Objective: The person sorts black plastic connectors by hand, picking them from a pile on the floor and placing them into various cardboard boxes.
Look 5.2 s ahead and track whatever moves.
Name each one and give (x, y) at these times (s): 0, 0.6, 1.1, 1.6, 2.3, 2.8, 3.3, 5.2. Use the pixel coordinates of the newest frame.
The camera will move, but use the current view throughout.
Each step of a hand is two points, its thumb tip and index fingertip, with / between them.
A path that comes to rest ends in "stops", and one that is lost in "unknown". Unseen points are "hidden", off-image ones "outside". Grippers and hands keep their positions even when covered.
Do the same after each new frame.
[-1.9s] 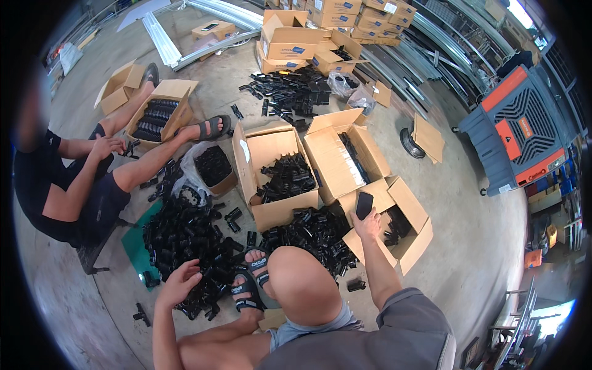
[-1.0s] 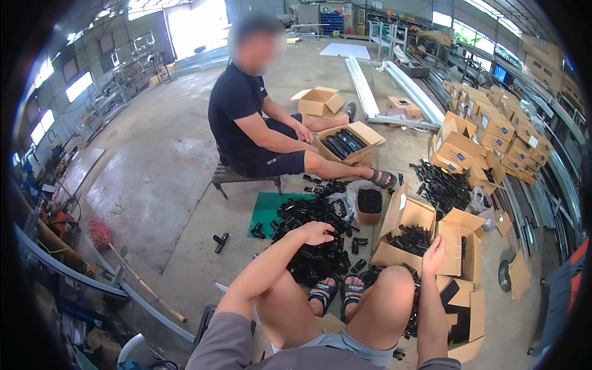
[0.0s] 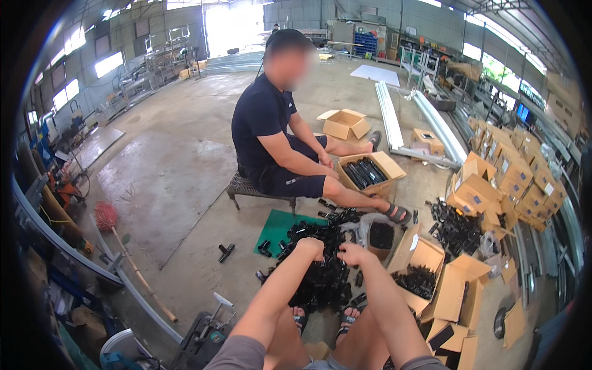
black T-shaped connector: hidden hidden hidden hidden hidden (403, 285) (402, 285) (401, 268)
left hand: (319, 261)/(317, 256) (314, 258)/(315, 255) (301, 262)/(300, 260) (296, 261)/(294, 259) (291, 258)/(290, 256) (285, 258)/(284, 255) (287, 260)/(285, 255) (361, 264)/(368, 246)
right hand: (333, 256)/(335, 247) (316, 258)/(313, 256) (298, 298)/(297, 295) (303, 282)/(304, 278) (428, 262)/(425, 262) (399, 292)/(407, 291) (401, 288)/(406, 292) (412, 267)/(408, 275)

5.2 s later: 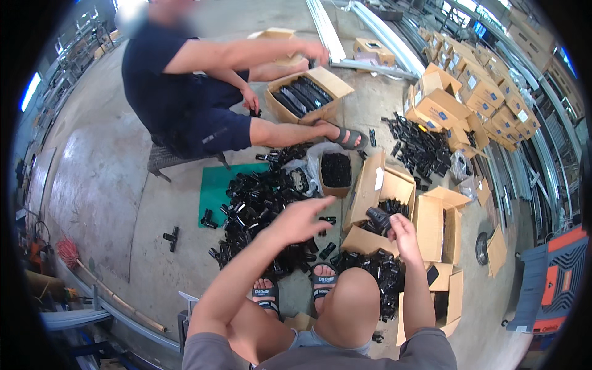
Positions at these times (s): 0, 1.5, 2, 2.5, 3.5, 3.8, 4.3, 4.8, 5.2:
black T-shaped connector: (378, 219) (283, 195) (284, 207) (288, 205) (286, 218) (285, 218) (286, 216) (245, 200) (245, 191)
left hand: (327, 225)/(332, 198) (285, 210)/(282, 196) (285, 225)/(281, 201) (293, 227)/(287, 197) (295, 241)/(287, 195) (296, 243)/(285, 196) (293, 239)/(283, 195) (245, 199)/(234, 180) (249, 192)/(234, 180)
right hand: (392, 217)/(388, 226) (283, 197)/(292, 201) (293, 210)/(291, 191) (294, 210)/(293, 186) (292, 219)/(295, 196) (291, 219)/(294, 198) (291, 212)/(292, 193) (347, 170)/(347, 171) (338, 181)/(339, 179)

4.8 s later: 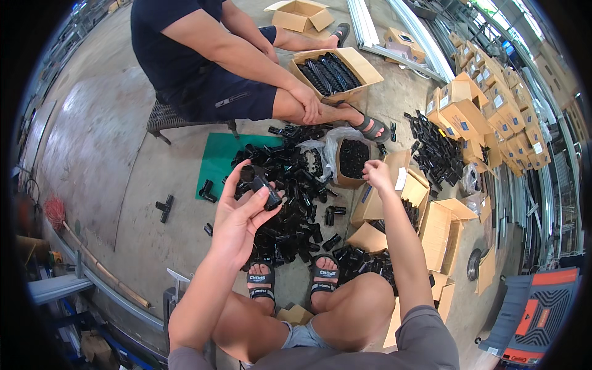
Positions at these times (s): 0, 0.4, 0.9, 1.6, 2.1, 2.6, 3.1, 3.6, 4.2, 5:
black T-shaped connector: (262, 189) (259, 175) (268, 163) (304, 190) (304, 227) (307, 232) (308, 234) (298, 226) (310, 216) (325, 212)
left hand: (264, 189)/(250, 162) (265, 178)/(246, 159) (275, 163)/(253, 151) (305, 208)/(310, 164) (301, 239)/(304, 178) (304, 242)/(309, 182) (308, 246)/(310, 190) (302, 245)/(284, 219) (307, 232)/(303, 209) (314, 238)/(314, 204)
right hand: (365, 163)/(363, 163) (350, 171)/(351, 168) (345, 169)/(348, 168) (324, 194)/(324, 184) (310, 227)/(309, 225) (311, 228)/(312, 226) (316, 232)/(316, 233) (343, 184)/(343, 164) (329, 205)/(321, 192) (348, 212)/(342, 187)

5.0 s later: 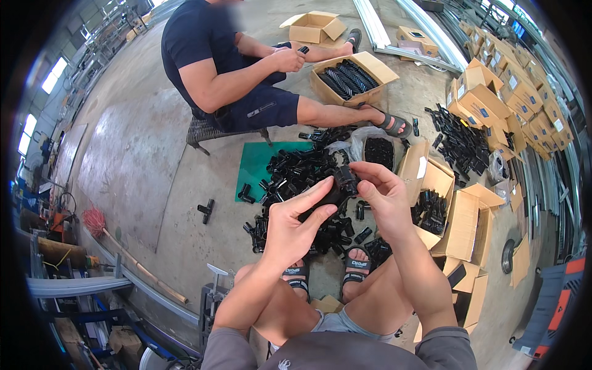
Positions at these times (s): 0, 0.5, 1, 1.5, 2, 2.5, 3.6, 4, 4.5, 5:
black T-shaped connector: (339, 185) (339, 189) (338, 189) (337, 193) (325, 199) (326, 207) (281, 180) (283, 186) (307, 184) (305, 182)
left hand: (332, 209)/(330, 178) (330, 211)/(328, 183) (332, 214)/(330, 187) (336, 213)/(332, 186) (322, 229)/(314, 197) (317, 242)/(313, 207) (282, 178)/(283, 186) (282, 196)/(279, 185) (304, 206)/(300, 185) (300, 202)/(297, 182)
right hand: (358, 183)/(353, 165) (351, 186)/(350, 168) (349, 188)/(349, 171) (349, 182)/(348, 172) (338, 206)/(335, 181) (335, 218)/(334, 190) (345, 168)/(344, 168) (332, 155)/(330, 151) (324, 190)/(321, 181) (323, 189)/(325, 183)

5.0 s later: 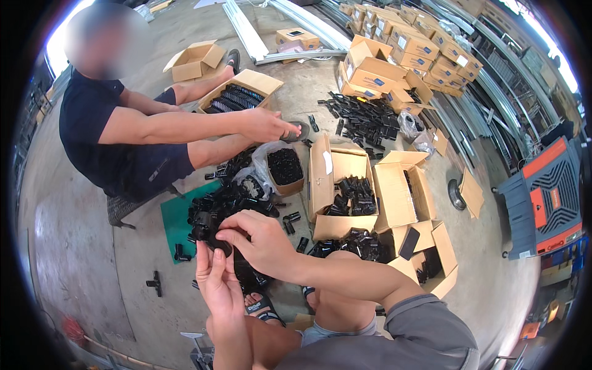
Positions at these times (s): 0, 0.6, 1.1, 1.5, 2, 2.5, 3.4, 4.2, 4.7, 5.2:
black T-shaped connector: (210, 232) (226, 231) (224, 231) (231, 230) hidden hidden hidden hidden hidden hidden
black T-shaped connector: hidden hidden hidden hidden hidden (344, 202) (268, 239) (247, 237) (250, 238) (256, 240)
left hand: (215, 251)/(206, 233) (232, 250)/(215, 229) (234, 254)/(216, 234) (238, 249)/(225, 231) (276, 280)/(252, 243) (282, 279)/(272, 248) (262, 244)/(280, 238) (244, 249)/(241, 232) (255, 254)/(242, 237) (265, 257)/(250, 238)
right hand: (227, 235)/(228, 227) (236, 236)/(239, 226) (236, 236)/(240, 230) (235, 228)/(238, 216) (332, 241)/(340, 240) (342, 205)/(348, 200) (283, 247)/(266, 236) (247, 230)/(242, 222) (261, 233)/(246, 219) (267, 228)/(253, 214)

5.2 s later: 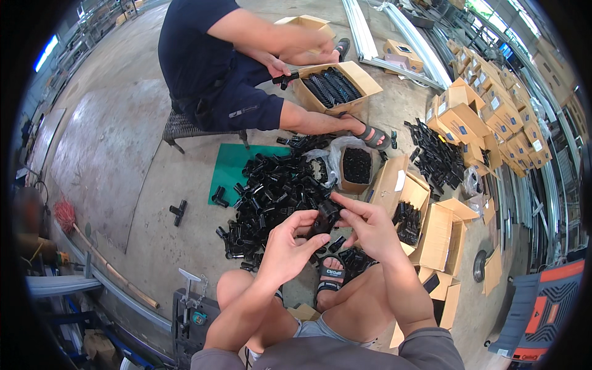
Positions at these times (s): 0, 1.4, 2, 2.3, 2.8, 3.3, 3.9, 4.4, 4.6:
black T-shaped connector: (325, 219) (331, 230) (312, 220) (294, 214) (281, 217) (288, 212) (303, 210) (310, 242) (309, 251)
left hand: (326, 239)/(319, 215) (326, 252)/(322, 222) (317, 243)/(297, 191) (307, 231)/(291, 188) (290, 227)/(271, 198) (296, 225)/(283, 196) (303, 232)/(292, 180) (306, 253)/(306, 197) (304, 257)/(304, 200)
right hand: (342, 212)/(333, 194) (336, 249)/(340, 216) (362, 183)/(357, 169) (368, 169)/(366, 167) (361, 179)/(361, 175) (355, 176)/(353, 174) (338, 167)/(338, 162) (315, 238)/(312, 233) (311, 248)/(310, 243)

